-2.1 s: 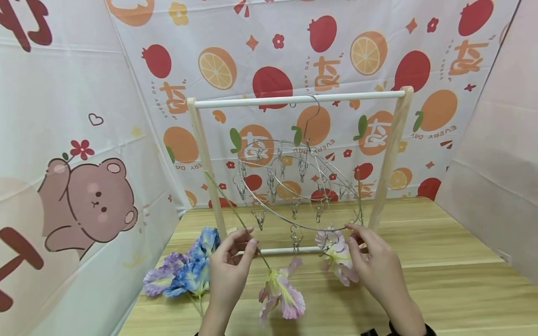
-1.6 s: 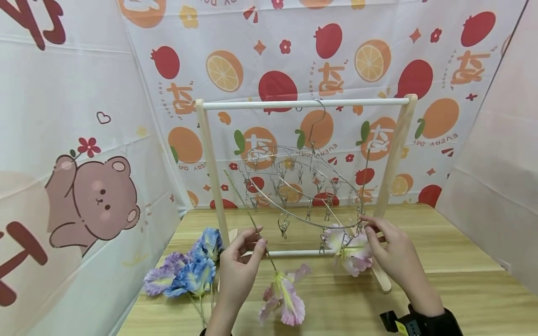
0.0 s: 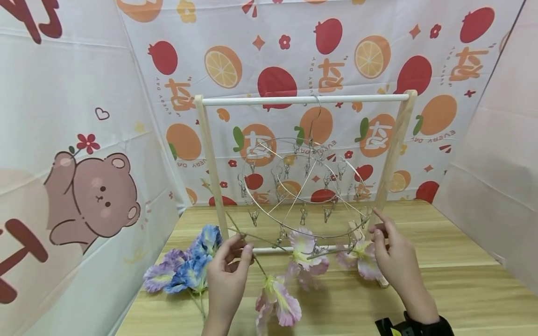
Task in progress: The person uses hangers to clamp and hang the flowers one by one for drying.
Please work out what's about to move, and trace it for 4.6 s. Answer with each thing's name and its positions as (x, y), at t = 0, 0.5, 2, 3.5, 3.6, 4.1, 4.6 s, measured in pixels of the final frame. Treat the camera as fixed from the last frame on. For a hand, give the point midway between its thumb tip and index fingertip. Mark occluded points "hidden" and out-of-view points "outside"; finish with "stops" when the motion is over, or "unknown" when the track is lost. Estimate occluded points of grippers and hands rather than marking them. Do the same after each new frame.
round metal clip hanger: (306, 187) (305, 186) (317, 187) stops
pink artificial flower: (278, 301) (286, 303) (325, 310) (315, 298) (316, 298) (317, 299) (310, 291)
left hand: (246, 245) (231, 251) (295, 257) (288, 249) stops
right hand: (375, 224) (355, 234) (333, 241) (298, 250) (297, 250) (295, 247) (301, 251)

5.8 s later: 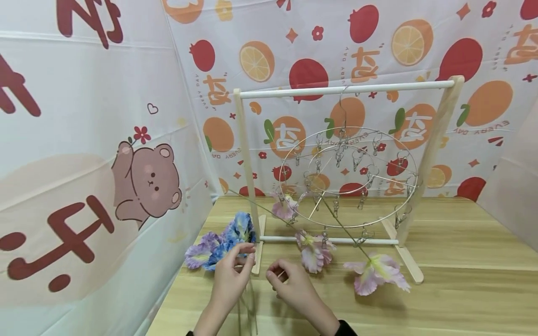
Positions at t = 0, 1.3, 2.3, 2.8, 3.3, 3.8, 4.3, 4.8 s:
blue artificial flower: (240, 229) (240, 229) (232, 208) (231, 208) (232, 219) (243, 236) (249, 266) (271, 287)
left hand: (252, 255) (242, 276) (243, 251) (241, 249) (242, 247) (243, 258) (244, 254) (238, 245)
right hand: (263, 279) (238, 291) (243, 276) (244, 270) (247, 251) (239, 255) (241, 257) (252, 262)

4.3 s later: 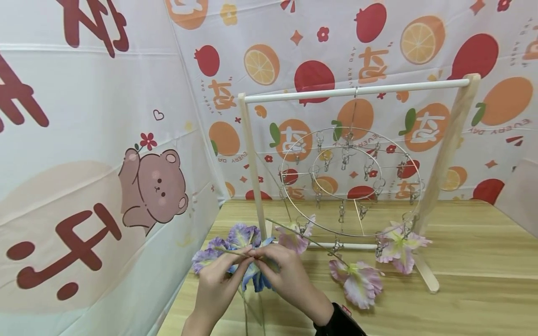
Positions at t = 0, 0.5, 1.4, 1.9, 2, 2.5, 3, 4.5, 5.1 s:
blue artificial flower: (255, 273) (277, 296) (339, 319) (385, 315) (386, 313) (378, 311) (377, 314) (369, 310) (363, 300)
left hand: (248, 261) (243, 252) (291, 254) (326, 254) (328, 255) (322, 257) (318, 258) (326, 253) (319, 242)
right hand: (247, 264) (258, 269) (316, 282) (377, 277) (392, 270) (433, 214) (421, 216) (359, 241) (340, 243)

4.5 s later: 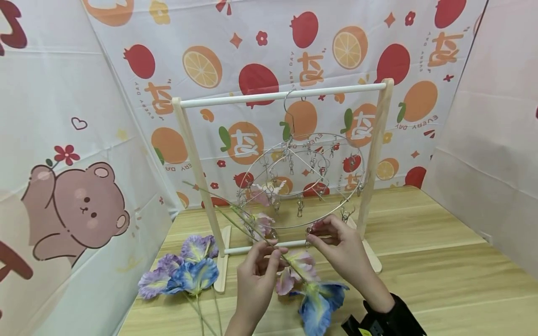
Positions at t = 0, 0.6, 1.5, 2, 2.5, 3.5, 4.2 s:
blue artificial flower: (319, 302) (314, 294) (312, 292) (314, 291) (307, 292) (323, 277) (323, 277)
left hand: (277, 252) (271, 243) (264, 241) (264, 238) (265, 238) (232, 256) (201, 280)
right hand: (308, 236) (291, 241) (286, 245) (284, 243) (281, 245) (247, 271) (206, 296)

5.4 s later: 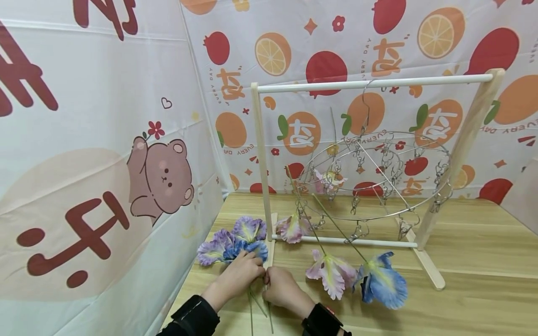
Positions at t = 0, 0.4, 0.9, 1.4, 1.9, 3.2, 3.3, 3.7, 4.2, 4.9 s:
purple artificial flower: (250, 229) (244, 233) (247, 225) (248, 213) (248, 220) (271, 239) (274, 241) (287, 281) (332, 313) outside
left hand: (257, 282) (257, 283) (259, 276) (256, 262) (254, 258) (254, 243) (252, 241) (247, 232) (270, 241) (356, 256)
right hand: (264, 298) (267, 300) (269, 294) (260, 279) (255, 250) (256, 246) (257, 245) (265, 253) (296, 267) (378, 287)

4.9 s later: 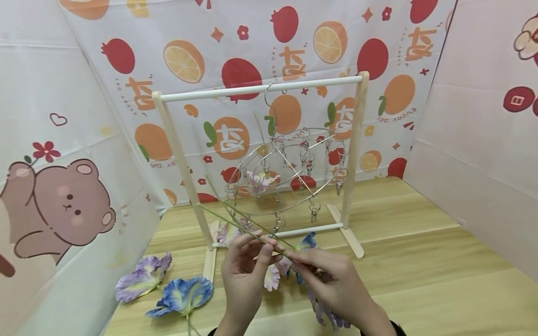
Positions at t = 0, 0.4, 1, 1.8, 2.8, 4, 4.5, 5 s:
purple artificial flower: (326, 308) (342, 284) (321, 278) (316, 281) (309, 282) (302, 264) (297, 261) (298, 260)
left hand: (264, 242) (293, 230) (277, 226) (274, 226) (269, 227) (255, 223) (244, 215) (242, 212)
right hand: (288, 267) (329, 240) (344, 181) (335, 182) (324, 194) (275, 224) (264, 223) (264, 219)

